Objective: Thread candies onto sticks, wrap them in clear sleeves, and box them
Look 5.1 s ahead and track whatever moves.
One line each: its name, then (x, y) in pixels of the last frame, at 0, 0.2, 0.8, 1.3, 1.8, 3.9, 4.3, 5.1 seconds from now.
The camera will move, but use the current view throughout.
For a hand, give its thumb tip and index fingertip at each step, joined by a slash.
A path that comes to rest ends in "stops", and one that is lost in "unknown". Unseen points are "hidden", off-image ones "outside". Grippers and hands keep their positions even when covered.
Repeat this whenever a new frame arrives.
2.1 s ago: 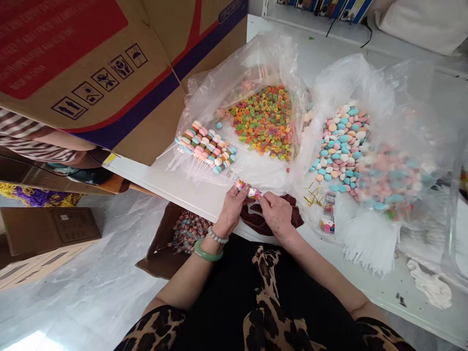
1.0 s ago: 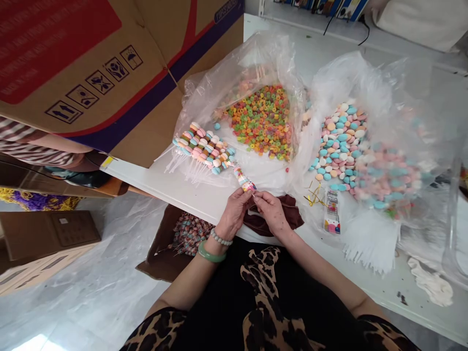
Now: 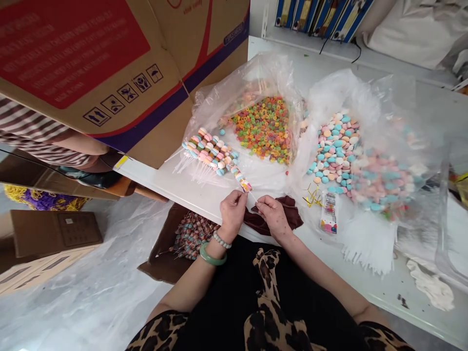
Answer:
pastel candy skewer in clear sleeve: (239, 177) (237, 178) (237, 182) (244, 181) (232, 187) (263, 186) (272, 184) (271, 185)
left hand: (248, 194)/(246, 200) (247, 194)/(245, 197) (246, 197)/(248, 201) (251, 195)/(252, 194) (249, 190)/(254, 197) (255, 206)/(248, 214) (262, 198)/(263, 205) (268, 200)/(262, 205)
right hand: (256, 204)/(257, 207) (256, 205)/(257, 209) (259, 207)/(256, 212) (261, 201)/(257, 205) (256, 196)/(258, 194) unknown

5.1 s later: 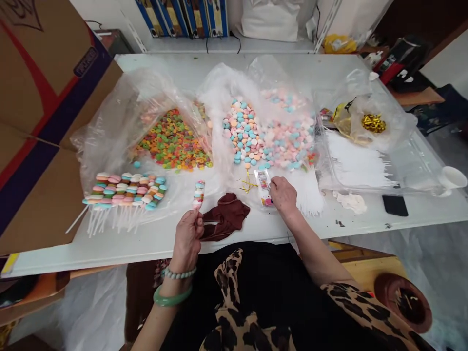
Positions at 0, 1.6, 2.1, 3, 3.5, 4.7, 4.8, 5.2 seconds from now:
pastel candy skewer in clear sleeve: (199, 194) (152, 211) (199, 193) (205, 240) (172, 182) hidden hidden hidden
gold twist tie: hidden (185, 192) (195, 207) (189, 240) (168, 203) hidden hidden hidden
gold twist tie: hidden hidden (162, 235) (162, 235) (162, 235) (157, 246) (176, 235) hidden
left hand: (201, 209)/(199, 216) (173, 223)/(175, 234) (195, 207)/(200, 215) (186, 243)/(185, 250) (164, 211)/(173, 206) (145, 277)/(147, 272) (151, 262)/(153, 257) (206, 227)/(208, 225)
right hand: (276, 184)/(271, 186) (194, 205)/(201, 204) (207, 206)/(208, 209) (200, 239)/(195, 238) unknown

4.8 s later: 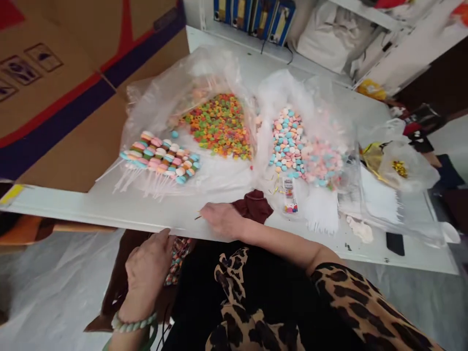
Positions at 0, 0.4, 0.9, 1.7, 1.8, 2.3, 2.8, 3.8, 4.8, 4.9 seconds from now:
clear printed candy sleeve: hidden hidden hidden hidden hidden hidden (301, 185) (236, 193) (196, 197) (194, 197)
stack of clear printed sleeves: (290, 196) (290, 196) (289, 197) (293, 195) (293, 193) (303, 190) (300, 188) (294, 193) stops
left hand: (172, 237)/(170, 233) (236, 216)/(235, 216) (239, 213)/(237, 218) (255, 211)/(257, 213) (258, 212)/(260, 215) (274, 218)/(277, 221) (292, 213)/(289, 212) (230, 177)/(226, 181) (195, 188)/(195, 194) (188, 190)/(193, 195)
right hand: (209, 214)/(205, 215) (299, 191)/(296, 187) (294, 197)/(295, 198) (306, 194)/(299, 195) (307, 195)/(300, 196) (312, 190)/(309, 191) (314, 190)/(312, 192) (241, 192)/(243, 197) (204, 195)/(210, 195) (200, 194)/(207, 197)

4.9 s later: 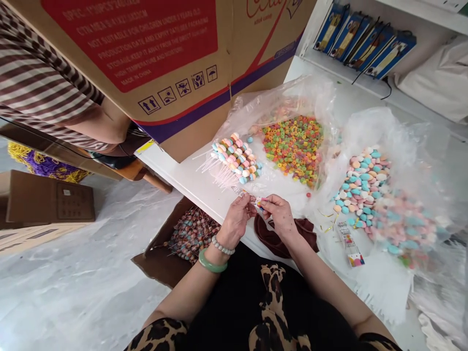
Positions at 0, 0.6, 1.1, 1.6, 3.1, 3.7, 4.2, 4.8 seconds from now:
pastel candy skewer with orange end: hidden (246, 173) (249, 171) (255, 177) (268, 194) (259, 198) (253, 196) (252, 193)
clear printed candy sleeve: (253, 202) (212, 191) (215, 190) (211, 189) (234, 180) (242, 187) (244, 186) (246, 187)
left hand: (252, 194)/(252, 199) (219, 191)/(218, 193) (222, 190)/(222, 191) (217, 188)/(217, 188) (235, 179)/(240, 178) (249, 183)/(250, 185) (248, 184)/(249, 187) (248, 184)/(250, 190)
right hand: (260, 202)/(264, 207) (239, 187)/(235, 184) (235, 180)/(235, 182) (253, 194)/(246, 192) (291, 216)/(286, 217) (281, 219)/(278, 220) (274, 218)/(269, 217) (267, 210)/(265, 212)

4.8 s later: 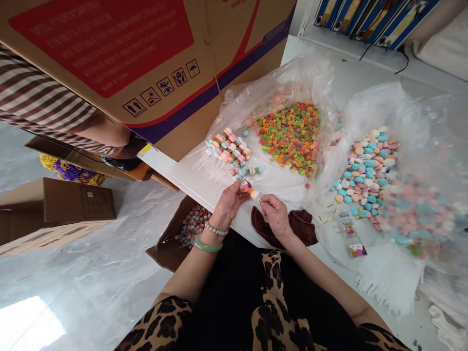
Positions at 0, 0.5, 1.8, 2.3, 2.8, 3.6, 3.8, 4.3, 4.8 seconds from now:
pastel candy skewer with orange end: (246, 187) (244, 188) (245, 189) (245, 188) (238, 181) (244, 181) (241, 182) (248, 187) (250, 195)
clear printed candy sleeve: (240, 181) (234, 182) (242, 185) (245, 188) (238, 181) (244, 181) (241, 182) (248, 187) (250, 195)
left hand: (241, 178)/(244, 184) (232, 178)/(230, 170) (241, 181)/(246, 183) (249, 187)/(252, 189) (257, 190)/(254, 189) (263, 201)/(263, 189) (253, 189)/(258, 194) (262, 197)/(267, 194) (263, 199)/(270, 204)

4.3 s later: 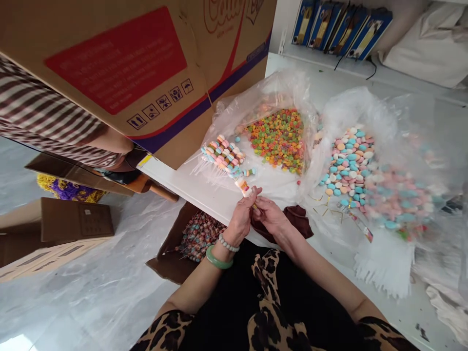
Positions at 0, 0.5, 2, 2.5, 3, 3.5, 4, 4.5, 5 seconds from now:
pastel candy skewer with orange end: (243, 185) (245, 194) (292, 196) (292, 200) (289, 197) (283, 194) (287, 193) (278, 194) (287, 199)
clear printed candy sleeve: (243, 185) (245, 194) (292, 196) (292, 200) (289, 197) (283, 194) (287, 193) (278, 194) (287, 199)
stack of clear printed sleeves: (361, 226) (361, 226) (339, 216) (341, 219) (345, 219) (351, 228) stops
gold twist tie: hidden hidden hidden hidden hidden (319, 198) (278, 200) (270, 205) (268, 203)
left hand: (256, 193)/(260, 191) (258, 196)/(265, 200) (285, 208)/(281, 214) (285, 212)/(281, 218) (283, 210)/(279, 215) (279, 207)/(274, 212) (283, 206)/(278, 213) (277, 204)/(271, 214) (272, 209)/(274, 217)
right hand: (254, 199)/(258, 207) (254, 213)/(250, 211) (345, 214)/(340, 210) (350, 209)/(344, 208) (357, 209)/(353, 206) (321, 204)/(314, 203) (285, 208)/(282, 209) (277, 211)/(275, 214) (274, 213)/(273, 200)

